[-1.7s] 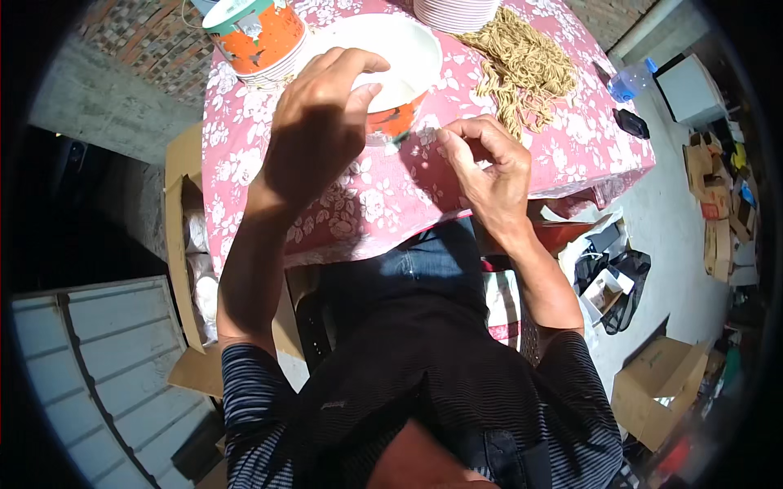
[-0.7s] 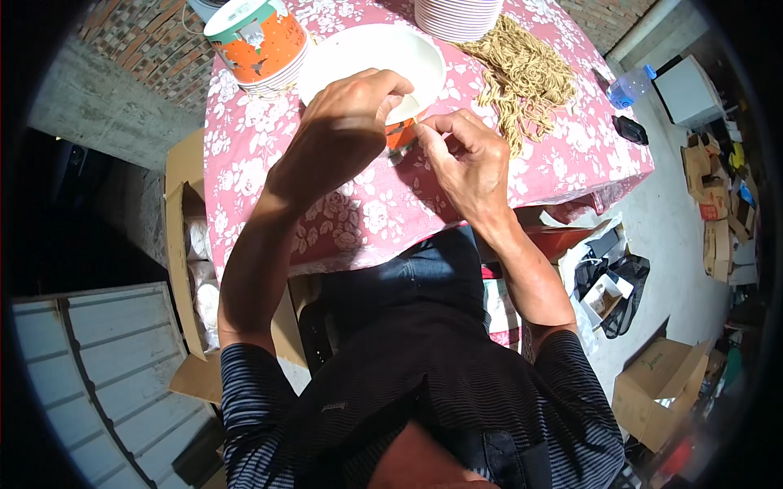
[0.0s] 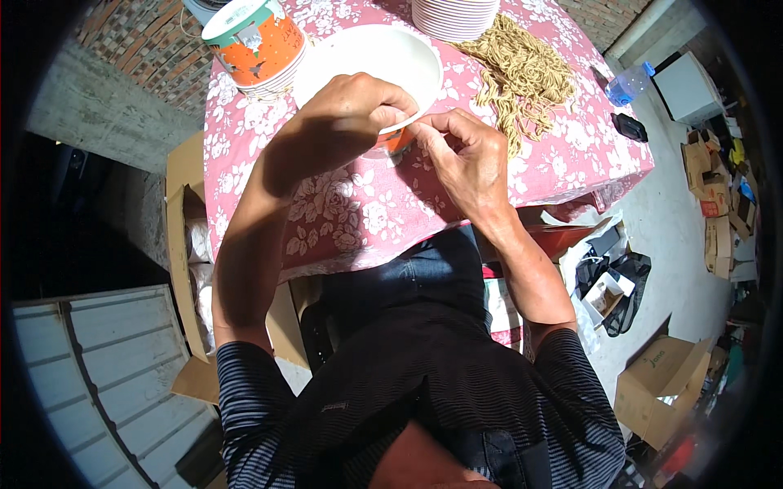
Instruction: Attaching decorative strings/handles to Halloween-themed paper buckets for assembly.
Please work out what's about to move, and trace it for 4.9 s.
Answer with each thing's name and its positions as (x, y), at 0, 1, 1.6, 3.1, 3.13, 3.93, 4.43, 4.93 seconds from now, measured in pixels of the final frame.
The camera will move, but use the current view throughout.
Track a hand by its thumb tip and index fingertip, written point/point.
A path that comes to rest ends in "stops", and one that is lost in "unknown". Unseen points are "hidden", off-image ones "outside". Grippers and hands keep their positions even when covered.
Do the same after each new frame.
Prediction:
orange Halloween paper bucket: (372, 81) (357, 93) (372, 92) (375, 86) (375, 85) (376, 89) (375, 88) (387, 92)
tan twine string: (410, 125) (430, 117) (436, 115) (444, 134) (444, 134) (429, 131) stops
left hand: (397, 118)/(400, 124) (414, 95)/(409, 95) (425, 116)/(423, 131) (435, 136)/(432, 130) (433, 134)/(430, 130) (417, 122)/(416, 120) (414, 129)/(414, 126) (427, 120)/(427, 90)
right hand: (417, 130)/(423, 126) (452, 133)/(449, 96) (464, 129)/(449, 116) (445, 137)/(440, 144) (447, 133)/(440, 136) (433, 141)/(435, 139) (432, 140)/(434, 136) (437, 128)/(437, 124)

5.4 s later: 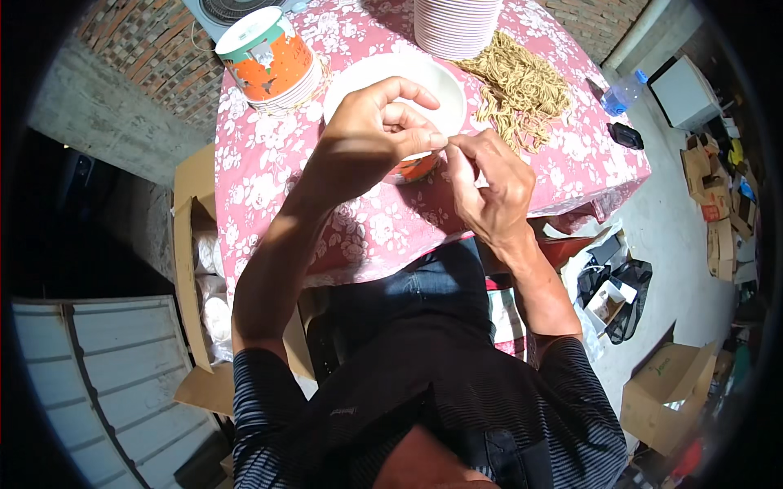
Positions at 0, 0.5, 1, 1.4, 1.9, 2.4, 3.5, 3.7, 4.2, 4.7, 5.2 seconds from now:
orange Halloween paper bucket: (395, 110) (412, 109) (412, 114) (400, 92) (403, 103) (379, 71) (396, 130) (400, 129) (399, 125) stops
tan twine string: (447, 142) (463, 142) (485, 153) (511, 131) (509, 120) (548, 131) (530, 95) (476, 156) (444, 189) (447, 185) (440, 178)
left hand: (440, 136)/(433, 109) (453, 160)/(451, 145) (429, 170)/(434, 163) (363, 134)/(376, 124) (458, 192)/(469, 167) (439, 109)/(442, 72) (375, 195)/(368, 164) (407, 201)/(404, 172) (419, 181)/(417, 148) (419, 180)/(418, 142) (419, 167)/(421, 133)
right hand: (452, 148)/(453, 143) (470, 137)/(464, 145) (529, 124)/(520, 136) (590, 117)/(575, 91) (577, 132)/(579, 77) (590, 104)/(576, 75) (588, 87)/(569, 82) (498, 166)/(488, 176) (453, 201)/(451, 206) (458, 199)/(457, 202) (448, 190)/(446, 193)

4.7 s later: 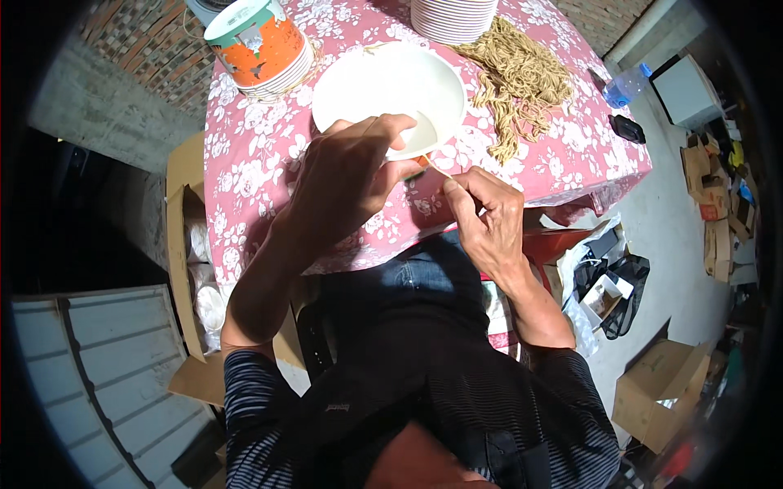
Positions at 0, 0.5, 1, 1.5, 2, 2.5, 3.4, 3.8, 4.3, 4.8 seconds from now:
orange Halloween paper bucket: (390, 105) (393, 104) (389, 100) (377, 90) (420, 81) (409, 85) (410, 83) (404, 83) stops
tan twine string: (440, 172) (433, 165) (431, 151) (443, 127) (456, 100) (436, 92) (427, 103) (429, 103) stops
left hand: (411, 167)/(409, 126) (410, 153)/(413, 117) (431, 142)/(412, 141) (448, 146)/(444, 143) (435, 120)/(428, 122) (426, 104)/(424, 116) (424, 93)/(420, 102) (428, 97)/(424, 105) (428, 100)/(425, 109) (420, 109)/(425, 98)
right hand: (451, 186)/(451, 190) (441, 178)/(439, 180) (430, 160)/(429, 164) (422, 157)/(415, 152) (478, 115)/(477, 103) (437, 135)/(433, 101) (426, 122)/(434, 109) (429, 121)/(435, 115) (437, 115)/(440, 120) (440, 133)/(442, 136)

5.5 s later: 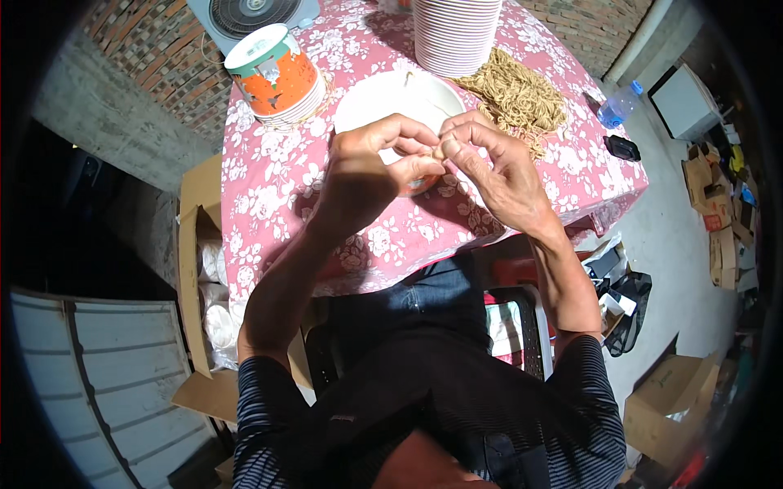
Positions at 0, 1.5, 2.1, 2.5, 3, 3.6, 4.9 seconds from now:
orange Halloween paper bucket: (401, 125) (414, 137) (419, 142) (404, 148) (408, 182) (263, 26) (272, 66)
tan twine string: (439, 147) (440, 147) (443, 143) (441, 153) (471, 109) hidden hidden
left hand: (433, 162)/(430, 143) (415, 154)/(413, 154) (420, 162)/(422, 158) (431, 171)/(431, 166) (361, 150)/(360, 146) (190, 57)/(172, 45) (451, 7)/outside
right hand: (446, 157)/(437, 143) (445, 159)/(448, 153) (455, 155)/(461, 153) (453, 154)/(463, 150) (506, 100)/(504, 104) outside/(321, 10) outside

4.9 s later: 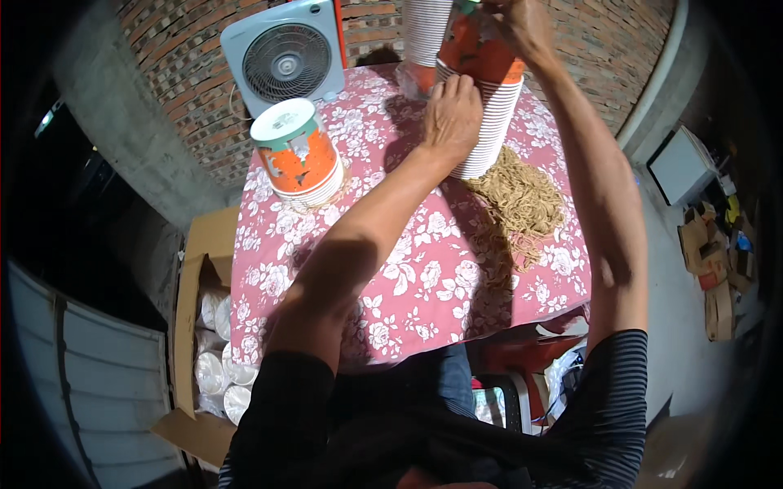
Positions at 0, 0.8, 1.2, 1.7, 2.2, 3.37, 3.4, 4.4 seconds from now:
orange Halloween paper bucket: (485, 43) (468, 84) (453, 119) (375, 224) (382, 225) stops
left hand: (468, 109)/(471, 99) (482, 101)/(470, 85) (432, 139)/(423, 129) (382, 258)/(389, 245) (467, 324)/(473, 312) (488, 282)/(487, 267) (488, 281)/(487, 266) (507, 244)/(502, 245)
right hand: (491, 18)/(490, 11) outside (512, 143)/(497, 149) (521, 186)/(536, 212) (546, 189)/(547, 190) (519, 223)/(525, 225) (523, 223)/(527, 225) (539, 228)/(538, 226)

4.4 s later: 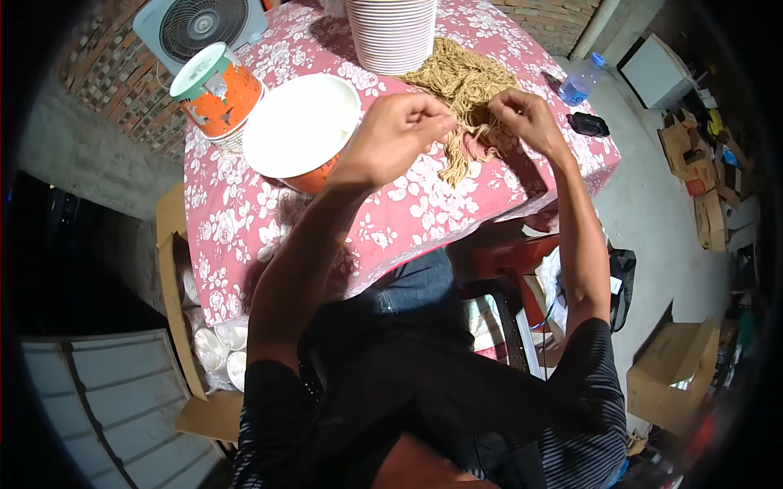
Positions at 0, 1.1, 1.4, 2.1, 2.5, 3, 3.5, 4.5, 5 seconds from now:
orange Halloween paper bucket: (303, 132) (303, 132) (292, 125) (309, 194) (316, 200) (309, 204) (287, 193) (296, 167) (282, 154)
tan twine string: (475, 125) (404, 145) (452, 133) hidden hidden hidden hidden (431, 166) (409, 178)
left hand: (452, 123)/(449, 127) (399, 158)/(402, 164) (335, 152)/(327, 128) (252, 166)/(270, 156) (254, 170)/(267, 162) (282, 171)/(291, 162) (273, 186)/(274, 169) (302, 218)/(292, 212) (299, 197)/(294, 169)
right hand: (497, 112)/(496, 112) (412, 138)/(401, 132) (469, 92)/(461, 103) (361, 94)/(356, 93) (360, 116)/(352, 111) (331, 136)/(332, 128) (328, 136)/(324, 121) (457, 211)/(442, 203) (423, 187)/(422, 185)

